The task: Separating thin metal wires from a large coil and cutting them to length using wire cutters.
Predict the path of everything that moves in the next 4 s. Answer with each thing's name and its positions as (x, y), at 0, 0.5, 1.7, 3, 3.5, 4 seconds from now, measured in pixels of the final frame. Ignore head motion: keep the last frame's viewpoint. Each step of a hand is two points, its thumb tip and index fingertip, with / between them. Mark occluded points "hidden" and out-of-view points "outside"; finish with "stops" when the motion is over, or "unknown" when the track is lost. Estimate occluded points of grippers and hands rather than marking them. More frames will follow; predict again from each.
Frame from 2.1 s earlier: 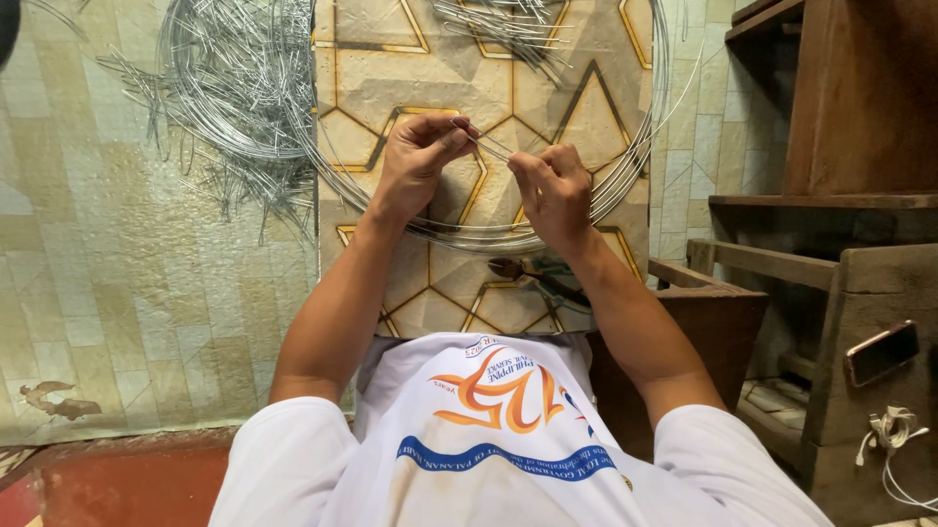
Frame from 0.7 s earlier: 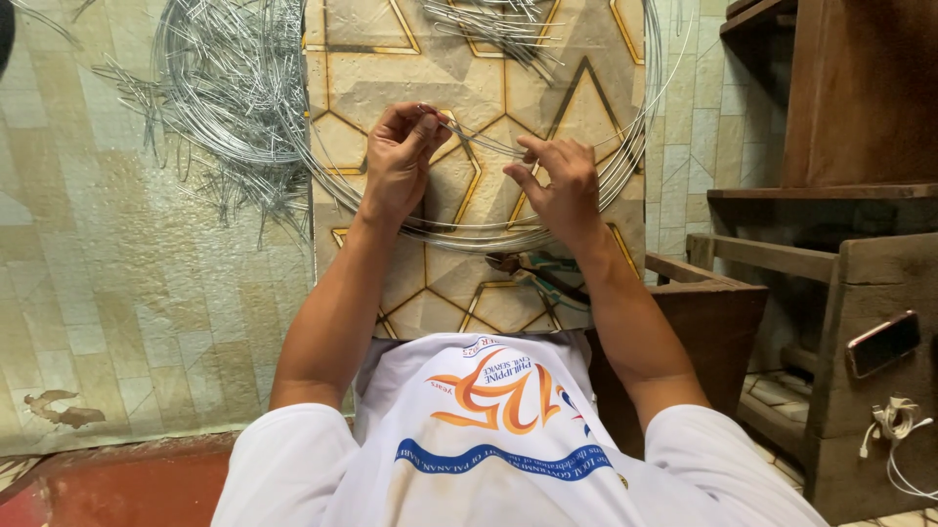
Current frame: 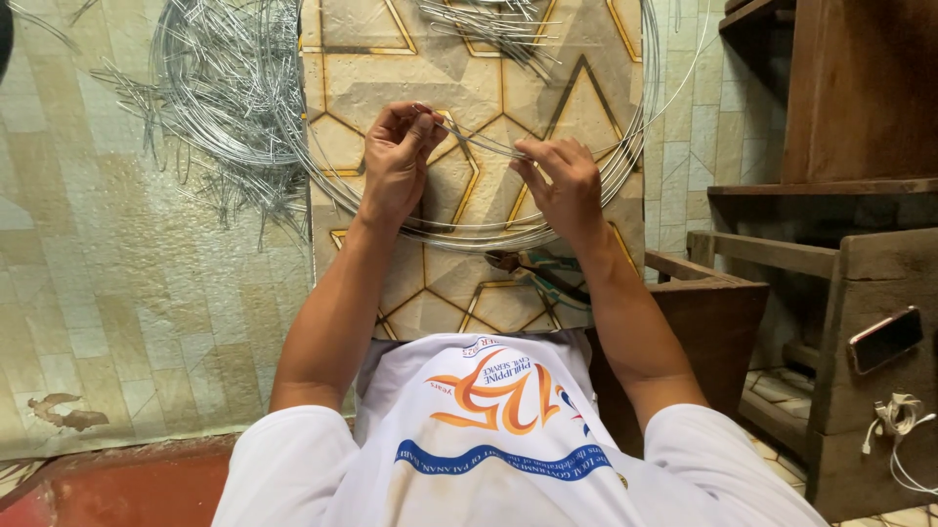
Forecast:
long thin wire strand: (495, 146) (495, 148) (496, 166) (510, 168) stops
short cut wire pieces: (472, 136) (472, 138) (459, 162) stops
left hand: (426, 115)/(421, 109) (426, 116)/(422, 109) (460, 169)/(461, 172) (496, 180)/(498, 176) stops
right hand: (512, 163)/(514, 144) (515, 158)/(514, 154) (511, 168)/(513, 172) (519, 181)/(514, 178) stops

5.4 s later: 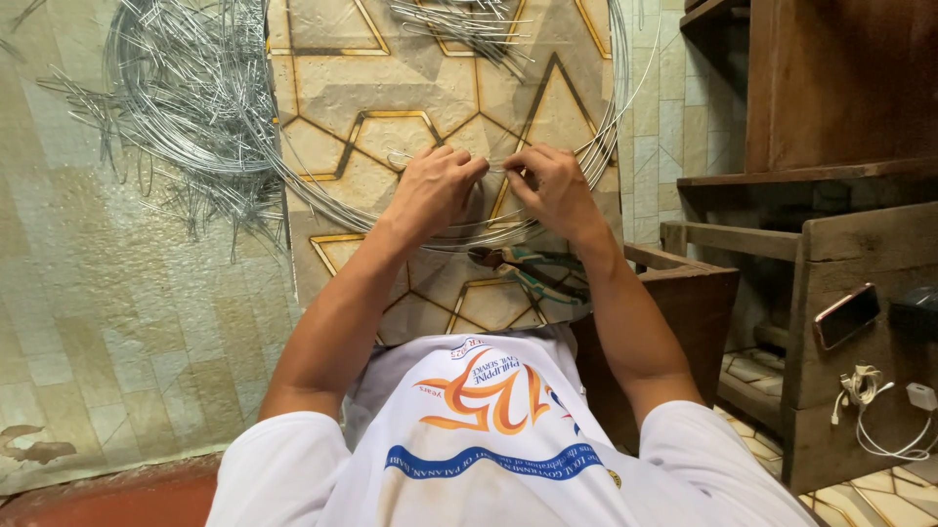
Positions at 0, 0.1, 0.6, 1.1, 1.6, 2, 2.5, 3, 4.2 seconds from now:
long thin wire strand: (497, 168) (497, 168) (497, 168) (496, 168) (496, 169) (501, 174) (498, 178) (501, 173) (501, 189)
short cut wire pieces: (444, 160) (444, 159) (443, 159) (443, 159) (442, 160) (419, 167) (366, 146) (381, 144) (381, 144)
left hand: (477, 176)/(477, 178) (478, 175)/(477, 177) (478, 174)/(476, 177) (477, 174)/(478, 176) (475, 180)/(477, 177) (448, 187)/(455, 186) (384, 162)/(403, 153) (498, 181)/(502, 175) (492, 191)/(499, 189)

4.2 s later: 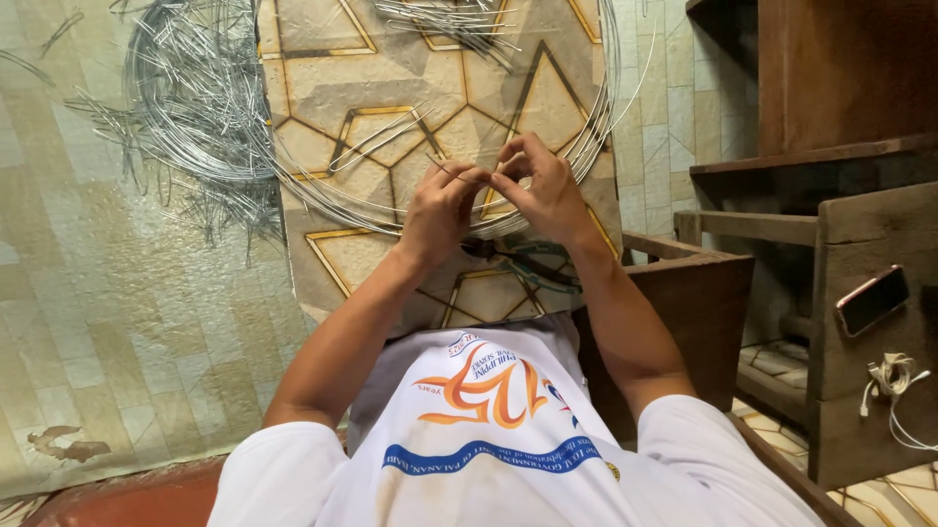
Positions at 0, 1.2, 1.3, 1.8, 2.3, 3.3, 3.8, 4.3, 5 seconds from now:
long thin wire strand: (491, 179) (518, 180) (521, 179) (526, 174) (528, 170) (534, 166) (537, 166) (580, 127) (546, 149)
left hand: (482, 181)/(489, 179) (490, 187)/(499, 189) (490, 186)/(498, 189) (497, 188)/(496, 185) (494, 187)/(494, 185) (494, 185)/(493, 186) (493, 187)/(487, 190) (567, 152)/(558, 148) (508, 173)/(507, 178)
right hand: (491, 179)/(498, 159) (481, 187)/(528, 168) (484, 186)/(529, 169) (492, 178)/(519, 170) (503, 171)/(510, 173) (505, 170)/(508, 175) (500, 169)/(505, 175) (499, 206)/(499, 212) (555, 162)/(563, 153)

